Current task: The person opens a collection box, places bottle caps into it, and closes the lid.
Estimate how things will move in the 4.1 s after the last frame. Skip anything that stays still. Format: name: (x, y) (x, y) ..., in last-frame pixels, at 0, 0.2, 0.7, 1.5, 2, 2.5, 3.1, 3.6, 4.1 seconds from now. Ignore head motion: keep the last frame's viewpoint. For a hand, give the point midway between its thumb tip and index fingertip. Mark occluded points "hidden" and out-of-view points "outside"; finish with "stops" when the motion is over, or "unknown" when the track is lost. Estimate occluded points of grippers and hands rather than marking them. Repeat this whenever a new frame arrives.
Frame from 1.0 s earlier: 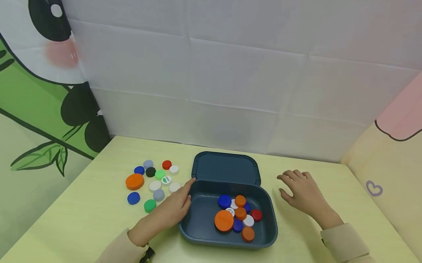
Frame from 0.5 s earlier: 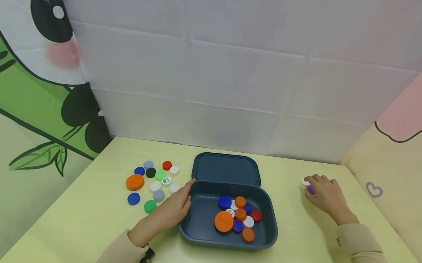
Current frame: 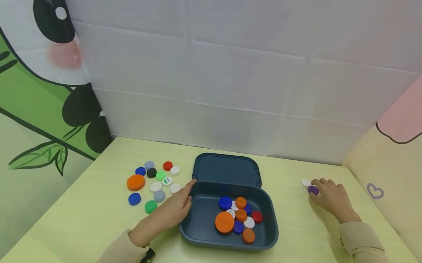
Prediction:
purple bottle cap: (313, 190) (313, 190) (313, 190) (306, 186) (284, 186) (251, 209) (240, 232) (236, 238) (237, 238)
right hand: (304, 189) (303, 189) (304, 189) (297, 185) (277, 186) (245, 209) (233, 235) (230, 239) (231, 238)

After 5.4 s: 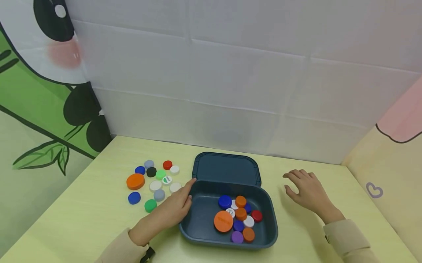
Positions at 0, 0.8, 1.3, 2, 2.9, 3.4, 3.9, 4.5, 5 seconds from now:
small white bottle cap: hidden (306, 182) (305, 183) (307, 183) (276, 179) (242, 196) (230, 207) (229, 207) (227, 210)
right hand: (279, 182) (296, 181) (296, 182) (298, 182) (268, 178) (234, 197) (223, 207) (223, 207) (234, 197)

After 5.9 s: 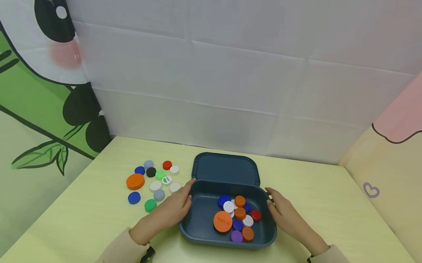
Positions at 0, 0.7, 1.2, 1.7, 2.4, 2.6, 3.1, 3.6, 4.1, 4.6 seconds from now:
white bottle cap with dark print: hidden hidden (170, 208) (165, 211) (160, 214) (159, 210) (174, 193) (204, 209) (204, 215) (203, 215)
right hand: (259, 194) (258, 194) (258, 194) (256, 202) (253, 209) (253, 208) unknown

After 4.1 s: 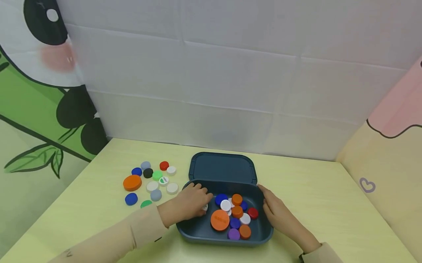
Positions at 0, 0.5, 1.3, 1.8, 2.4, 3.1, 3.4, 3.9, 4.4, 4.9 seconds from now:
dark green bottle cap: (146, 205) (146, 205) (148, 205) (148, 205) (147, 207) (163, 188) (182, 186) (200, 208) (202, 221) (201, 222)
left hand: (202, 205) (203, 204) (166, 192) (149, 203) (146, 208) (162, 190) (181, 188) (198, 208) (200, 222) (201, 224)

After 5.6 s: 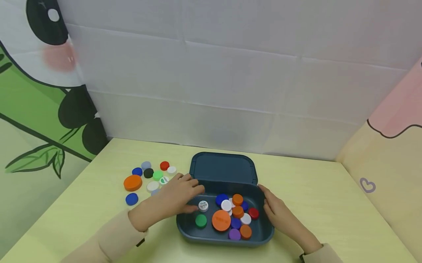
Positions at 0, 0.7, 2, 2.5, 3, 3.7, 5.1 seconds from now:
gray-blue bottle cap: (155, 193) hidden (160, 190) (174, 178) (201, 187) (213, 203) (212, 203)
left hand: (194, 202) (159, 190) (158, 192) (173, 180) (199, 189) (212, 204) (183, 178)

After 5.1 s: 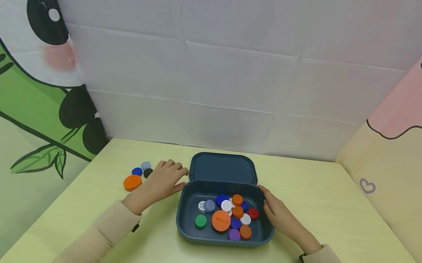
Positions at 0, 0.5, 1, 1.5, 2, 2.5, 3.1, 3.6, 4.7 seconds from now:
wide off-white bottle cap: (172, 188) (172, 188) (174, 188) (175, 188) (178, 179) (196, 189) (199, 203) (198, 206) (196, 205)
left hand: (180, 180) (171, 185) (170, 189) (171, 188) (175, 179) (192, 188) (195, 203) (194, 204) (181, 185)

